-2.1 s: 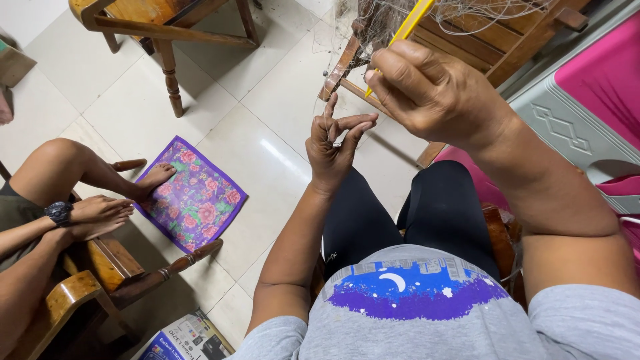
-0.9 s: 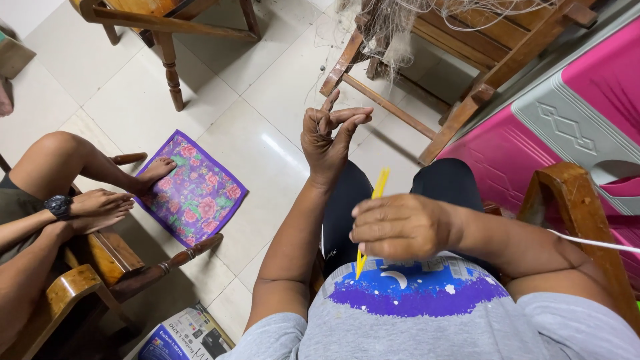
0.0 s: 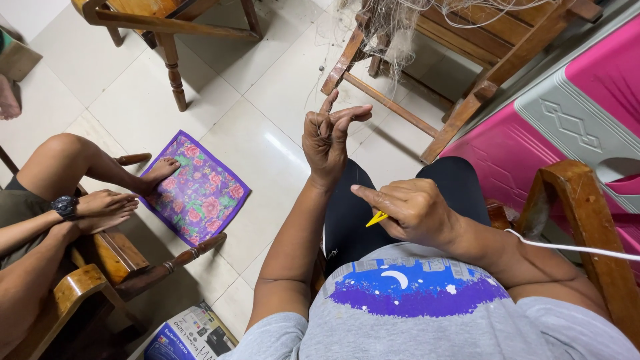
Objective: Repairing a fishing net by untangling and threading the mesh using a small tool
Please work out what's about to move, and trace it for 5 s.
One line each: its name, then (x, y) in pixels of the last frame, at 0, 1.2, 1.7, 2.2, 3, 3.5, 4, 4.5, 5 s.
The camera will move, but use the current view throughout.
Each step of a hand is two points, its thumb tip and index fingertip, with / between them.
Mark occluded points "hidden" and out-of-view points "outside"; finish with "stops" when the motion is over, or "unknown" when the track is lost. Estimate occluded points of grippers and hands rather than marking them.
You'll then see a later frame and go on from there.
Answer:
yellow netting needle: (385, 213) (437, 209) (437, 224) (405, 214) (387, 221) (390, 215) (394, 211) (389, 211) (404, 200)
clear nylon fishing net: (390, 28) (394, 17) (400, 19) (394, 22) (394, 33) (391, 28) stops
left hand: (346, 118)/(337, 129) (311, 108)/(308, 125) (330, 114)/(324, 131) (305, 138)/(289, 128) (301, 168)/(289, 143) (313, 168)/(295, 148) (317, 143)/(298, 134) (349, 128)/(308, 127) (336, 126)/(301, 126)
right hand: (371, 201)/(352, 187) (408, 187)/(387, 186) (406, 198)/(384, 196) (391, 201)/(372, 192) (371, 216)/(354, 208) (372, 211)/(358, 207) (378, 205)/(361, 202) (372, 208)/(357, 202) (387, 193)/(374, 188)

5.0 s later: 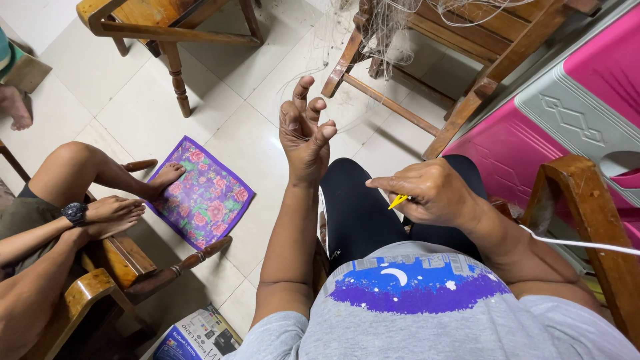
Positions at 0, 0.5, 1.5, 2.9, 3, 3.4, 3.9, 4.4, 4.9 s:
yellow netting needle: (403, 198) (408, 192) (422, 191) (396, 102) (391, 104) (381, 107) (356, 126) (371, 140) (432, 103)
left hand: (334, 125)/(299, 127) (326, 149)/(295, 132) (330, 116)/(298, 134) (312, 129)/(312, 160) (314, 128)/(314, 159) (320, 127)/(318, 157) (339, 138)/(336, 157) (329, 118)/(315, 154) (309, 124)/(318, 145)
right hand: (386, 191)/(373, 187) (394, 186)/(381, 182) (387, 187)/(366, 156) (354, 102)/(362, 92) (350, 104)/(358, 92) (350, 110)/(357, 97) (331, 155)/(336, 125) (383, 150)/(382, 143) (434, 115)/(430, 100)

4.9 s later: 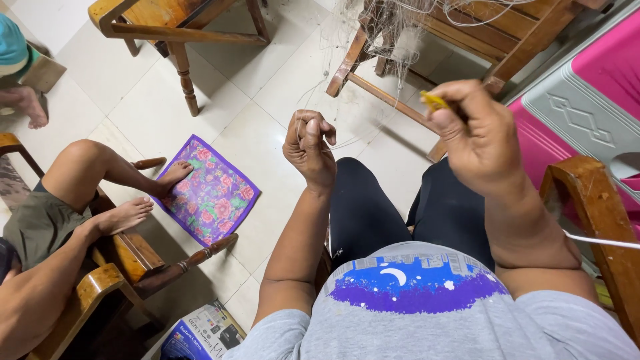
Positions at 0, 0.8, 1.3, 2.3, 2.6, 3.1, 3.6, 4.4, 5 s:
yellow netting needle: (434, 101) (379, 174) (370, 130) (373, 37) (366, 45) (349, 106) (351, 141) (353, 119) (379, 130)
clear nylon fishing net: (395, 30) (397, 29) (395, 29) (378, 11) (384, 17) (392, 23) (395, 24) (396, 29) (389, 24)
left hand: (312, 122)/(321, 143) (348, 120)/(317, 123) (334, 108)/(313, 120) (333, 107)/(317, 124) (329, 109)/(317, 126) (336, 114)/(319, 125) (338, 131)/(327, 130) (336, 133)/(310, 124) (333, 128)/(310, 126)
right hand: (436, 112)/(432, 97) (351, 186)/(343, 167) (376, 136)/(354, 99) (350, 65)/(347, 70) (346, 80)/(344, 86) (336, 142)/(326, 146) (335, 201)/(320, 199) (358, 169)/(350, 170) (401, 184)/(392, 180)

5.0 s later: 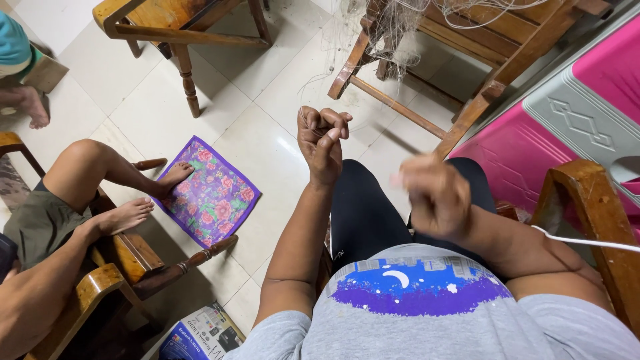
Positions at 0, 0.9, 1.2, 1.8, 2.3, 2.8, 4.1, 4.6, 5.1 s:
yellow netting needle: (382, 133) (416, 149) (415, 138) (424, 130) (428, 132) (433, 132) (370, 146) (300, 270) (384, 162)
clear nylon fishing net: (392, 28) (403, 35) (397, 35) (398, 34) (398, 36) (402, 39) (399, 44) (393, 40) (388, 35)
left hand: (336, 130)/(313, 128) (348, 134)/(325, 130) (355, 130)/(322, 121) (363, 122)/(330, 117) (351, 118)/(328, 118) (371, 127)/(349, 127) (368, 133)/(350, 135) (374, 135)/(345, 129) (340, 123)/(335, 128)
right hand: (403, 187)/(394, 182) (394, 139)/(380, 145) (385, 138)/(372, 143) (389, 129)/(381, 135) (395, 130)/(377, 131) (411, 128)/(407, 107) (364, 169)/(352, 165) (301, 269)/(291, 271) (360, 176)/(342, 188)

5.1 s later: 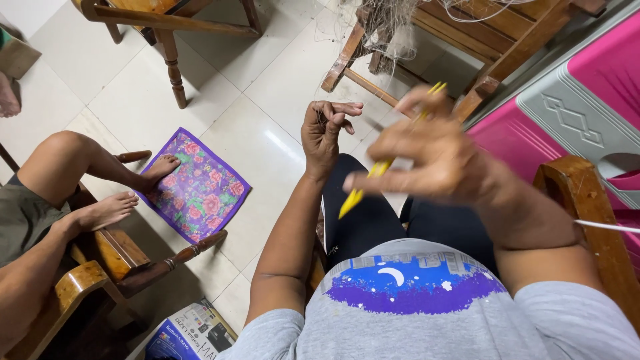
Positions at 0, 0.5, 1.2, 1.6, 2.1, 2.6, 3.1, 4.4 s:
yellow netting needle: (390, 155) (409, 43) (378, 78) (369, 124) (437, 72) (395, 137) (388, 179) (426, 172)
left hand: (339, 115)/(333, 121) (333, 116)/(330, 122) (333, 118)/(332, 123) (332, 116)/(332, 122) (335, 118)/(335, 124) (329, 119)/(333, 123) (307, 120)/(318, 119) (296, 125)/(316, 121)
right hand: (365, 169)/(346, 181) (379, 56)/(375, 76) (358, 111)/(355, 100) (372, 135)/(356, 144) (429, 88)/(428, 85) (384, 149)/(378, 149) (380, 179)/(367, 172) (397, 181)/(382, 174)

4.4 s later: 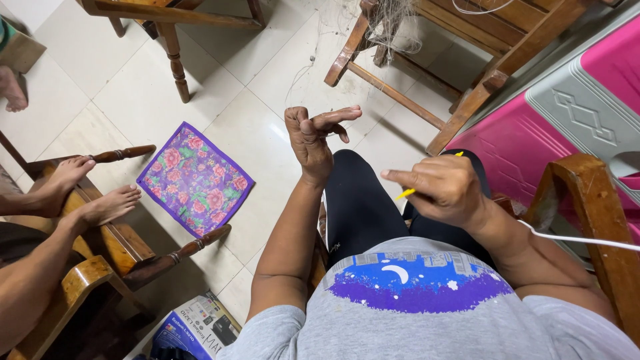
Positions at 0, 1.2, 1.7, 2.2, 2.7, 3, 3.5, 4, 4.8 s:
yellow netting needle: (430, 176) (398, 183) (392, 191) (387, 199) (392, 159) (390, 150) (385, 151) (395, 153) (447, 125)
clear nylon fishing net: (392, 24) (402, 30) (403, 29) (404, 29) (402, 30) (402, 27) (398, 30) (407, 38) (401, 31)
left hand: (296, 126)/(317, 122) (350, 124)/(334, 123) (358, 130)/(336, 125) (366, 131)/(331, 122) (346, 170)/(334, 125) (352, 162)/(331, 123) (363, 151)/(326, 123) (350, 159)/(323, 125) (332, 158)/(345, 124)
right hand: (399, 185)/(385, 177) (374, 190)/(360, 174) (365, 199)/(353, 186) (359, 237)/(337, 191) (372, 151)/(368, 125) (378, 144)/(373, 114) (382, 149)/(373, 118) (378, 154)/(367, 120) (437, 130)/(424, 128)

